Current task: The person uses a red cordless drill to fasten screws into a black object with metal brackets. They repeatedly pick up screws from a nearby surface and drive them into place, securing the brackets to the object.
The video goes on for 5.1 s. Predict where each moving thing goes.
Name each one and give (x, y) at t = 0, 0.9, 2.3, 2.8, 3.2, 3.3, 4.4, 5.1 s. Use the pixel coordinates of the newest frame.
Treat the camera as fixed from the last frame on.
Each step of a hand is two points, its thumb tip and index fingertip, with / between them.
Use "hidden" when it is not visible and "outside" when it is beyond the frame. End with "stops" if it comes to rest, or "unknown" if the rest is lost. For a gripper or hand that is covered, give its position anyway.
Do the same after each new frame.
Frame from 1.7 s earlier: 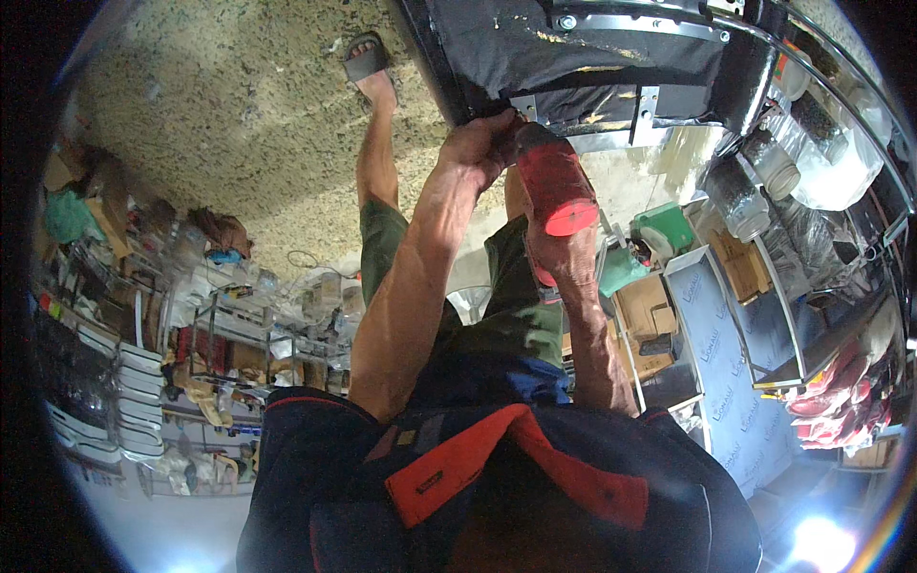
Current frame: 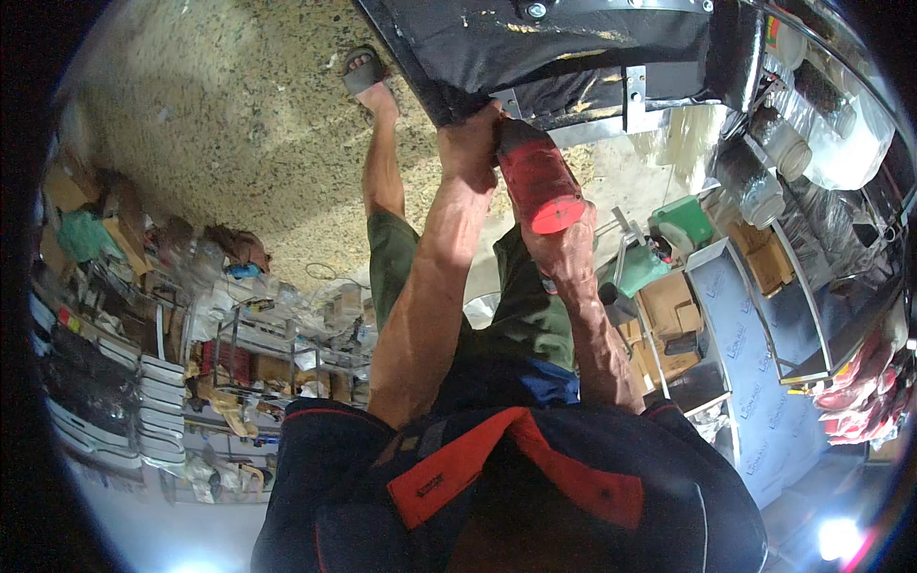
red cordless drill: (537, 179) (532, 181) (661, 259) (705, 264) (707, 264) (704, 262) (695, 270) (615, 273)
left hand: (493, 104)/(494, 107) (493, 97)/(494, 101) (718, 209)/(716, 207) (787, 31)/(786, 20) outside outside (818, 78)/(811, 68) (583, 174)/(579, 166)
right hand: (520, 206)/(536, 185) (508, 210)/(524, 186) (640, 266)/(637, 243) (702, 267)/(689, 249) (705, 266)/(696, 251) (702, 263)/(690, 248) (691, 268)/(678, 251) (590, 285)/(587, 269)

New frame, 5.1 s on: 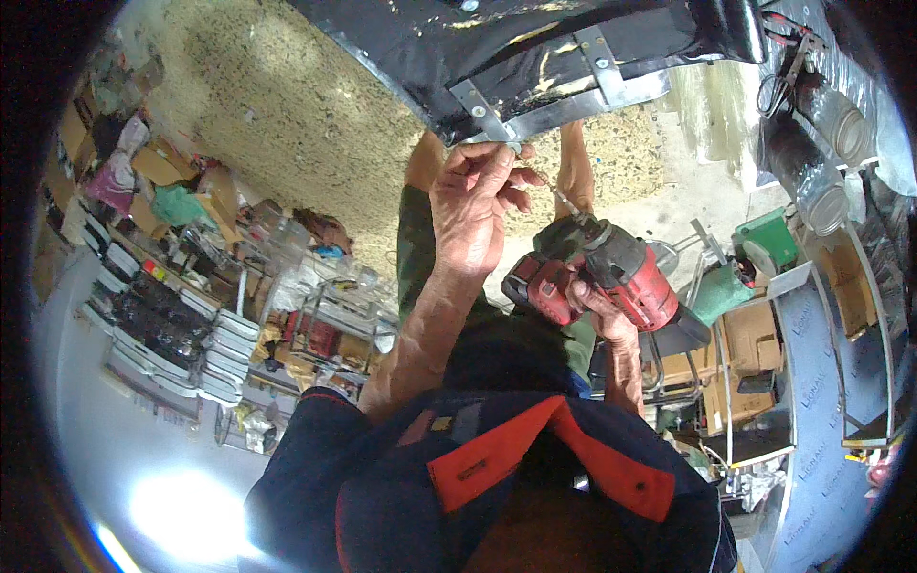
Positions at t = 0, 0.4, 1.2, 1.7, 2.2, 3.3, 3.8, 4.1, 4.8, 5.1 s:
red cordless drill: (609, 275) (582, 278) (543, 224) (529, 210) (527, 204) (520, 184) (518, 179) (519, 173) (539, 170) (545, 180)
silver screw with washer: (514, 146) (470, 158) (497, 120) (496, 119) (493, 110) stops
left hand: (502, 153)/(505, 146) (467, 165)/(467, 161) (502, 127)/(505, 127) (496, 124)/(501, 122) (490, 131)/(499, 132) (532, 188)/(513, 148) (537, 180)/(513, 141) (536, 175)/(509, 136) (553, 169)/(519, 129) (558, 181)/(533, 140)
right hand: (574, 285)/(577, 268) (553, 306)/(553, 276) (510, 241)/(529, 219) (497, 224)/(532, 184) (494, 222)/(526, 183) (502, 220)/(530, 198) (505, 210)/(527, 187) (508, 207)/(529, 187) (528, 203)/(547, 171) (519, 195)/(545, 164)

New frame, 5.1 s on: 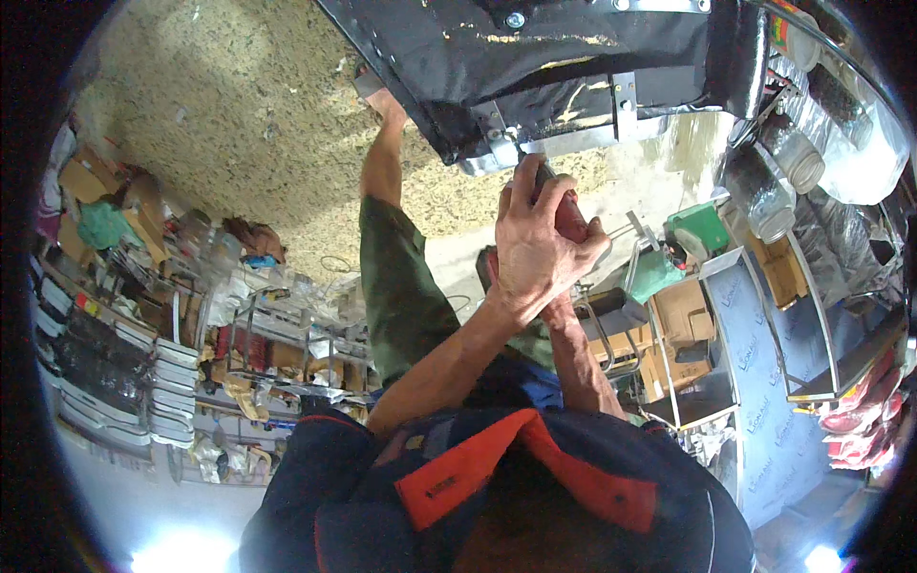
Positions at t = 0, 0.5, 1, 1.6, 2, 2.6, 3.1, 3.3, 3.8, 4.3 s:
right hand: (529, 221)/(551, 189) (530, 215)/(555, 186) (525, 219)/(550, 193) (530, 213)/(553, 188) (529, 233)/(551, 210) (522, 231)/(541, 211) (525, 222)/(541, 204) stops

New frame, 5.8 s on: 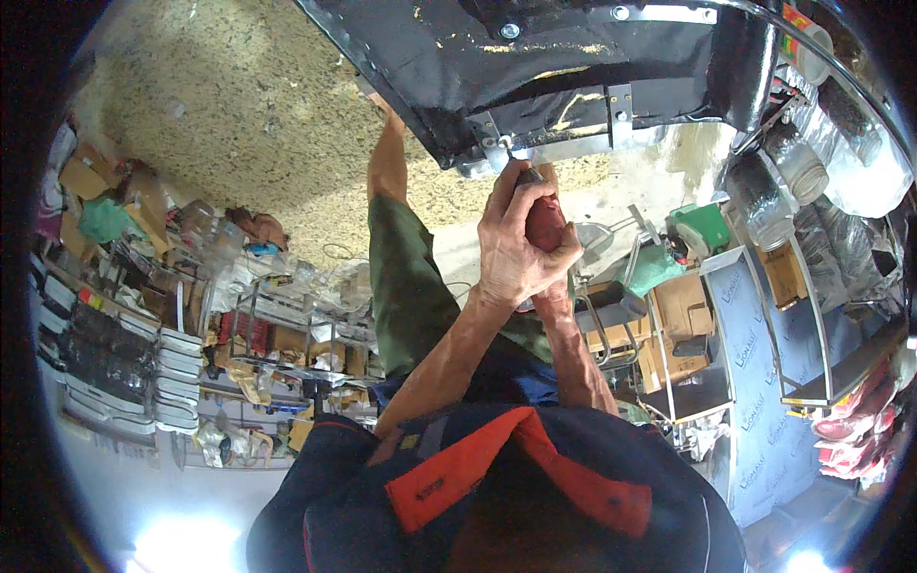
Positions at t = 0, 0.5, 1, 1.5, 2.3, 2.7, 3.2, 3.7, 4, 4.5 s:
red cordless drill: (543, 218) (555, 213) (466, 265) (451, 258) (515, 206) (515, 203) (519, 205) (523, 203) (525, 206) (545, 208)
left hand: (564, 225)/(549, 185) (577, 224)/(560, 188) (581, 231)/(566, 197) (571, 243)/(571, 198) (570, 217)/(562, 221) (574, 211)/(565, 215) (577, 213)/(570, 211) (581, 207)/(574, 207) (586, 206)/(580, 206) (496, 188)/(491, 182)
right hand: (526, 211)/(530, 206) (532, 205)/(532, 204) (483, 218)/(475, 222) (475, 212)/(480, 220) (484, 205)/(488, 203) (485, 206)/(490, 202) (490, 205)/(496, 196) (497, 208)/(507, 193) (499, 218)/(514, 198) (507, 219)/(530, 191)

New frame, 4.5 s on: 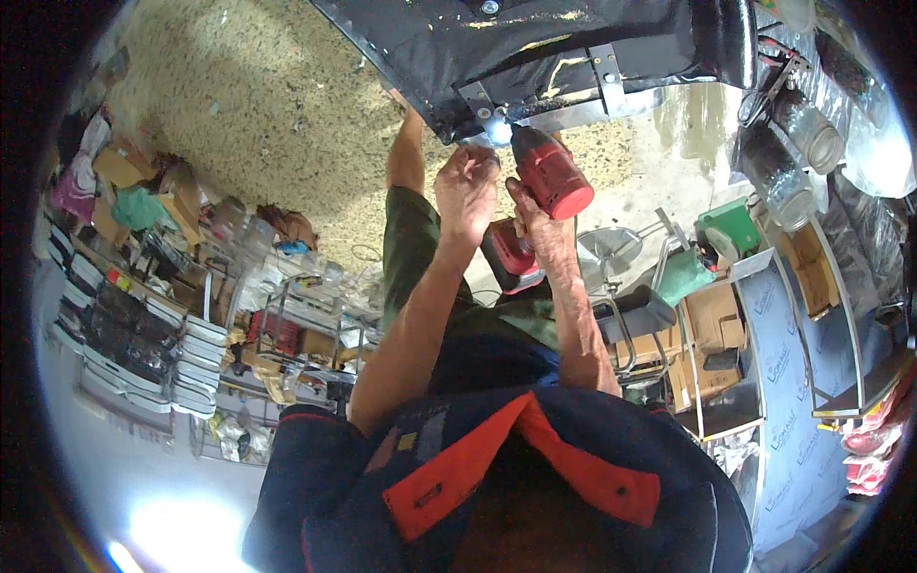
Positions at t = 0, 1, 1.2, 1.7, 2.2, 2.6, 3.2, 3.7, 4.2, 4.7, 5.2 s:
red cordless drill: (547, 180) (576, 195) (585, 194) (583, 193) (624, 138) (618, 145) (620, 136) (621, 149) (622, 174) (624, 191) (620, 197)
left hand: (495, 158)/(490, 153) (524, 126)/(530, 126) (533, 126)/(537, 127) (542, 122)/(540, 123) (605, 59)/(589, 71) (597, 69)/(588, 79) (598, 60)/(588, 70) (608, 76)/(585, 80) (488, 98)/(485, 93) (500, 117)/(498, 110) (547, 3)/outside
right hand: (508, 190)/(533, 165) (548, 207)/(552, 200) (566, 202)/(550, 196) (560, 197)/(544, 192) (605, 130)/(586, 132) (598, 138)/(577, 138) (607, 131)/(573, 132) (610, 130)/(581, 143) (623, 171)/(584, 162) (620, 192)/(584, 183) (609, 196)/(590, 190)

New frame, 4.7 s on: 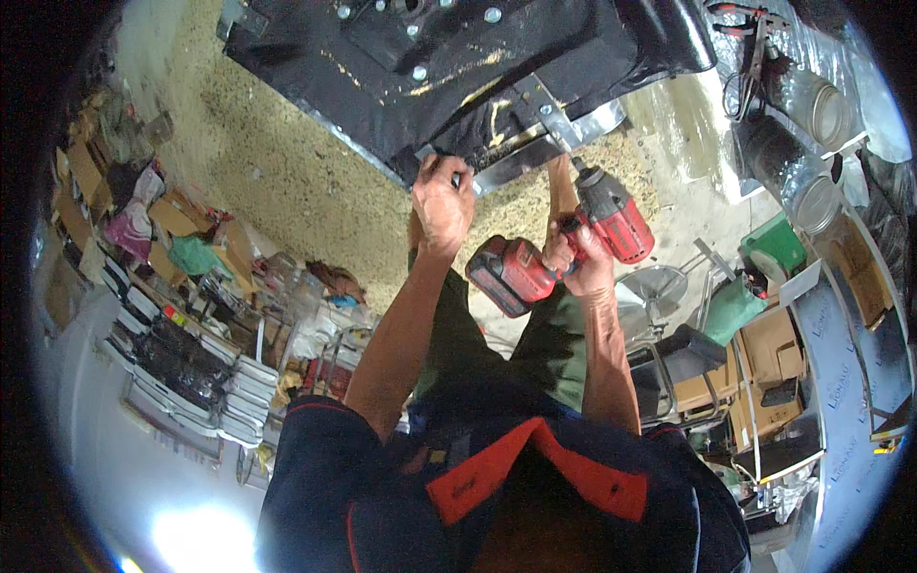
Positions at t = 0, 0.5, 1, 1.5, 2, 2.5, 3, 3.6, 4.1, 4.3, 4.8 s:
red cordless drill: (595, 226) (597, 233) (606, 234) (686, 266) (711, 246) (709, 242) (711, 234) (715, 222) (742, 217) (755, 220) (760, 226)
left hand: (466, 172)/(461, 166) (473, 52)/(475, 42) (492, 43)/(491, 40) (773, 219)/(782, 210) (690, 135)/(686, 131) (686, 153)/(681, 155) (686, 124)/(686, 124) (707, 101)/(701, 95) outside outside outside
right hand: (586, 228)/(554, 224) (580, 234)/(563, 231) (587, 237)/(573, 231) (665, 250)/(646, 234) (701, 252)/(666, 240) (683, 244)/(664, 235) (674, 238)/(669, 225) (680, 226)/(674, 215) (722, 218)/(711, 235) (736, 219)/(724, 235) (744, 221)/(727, 245)

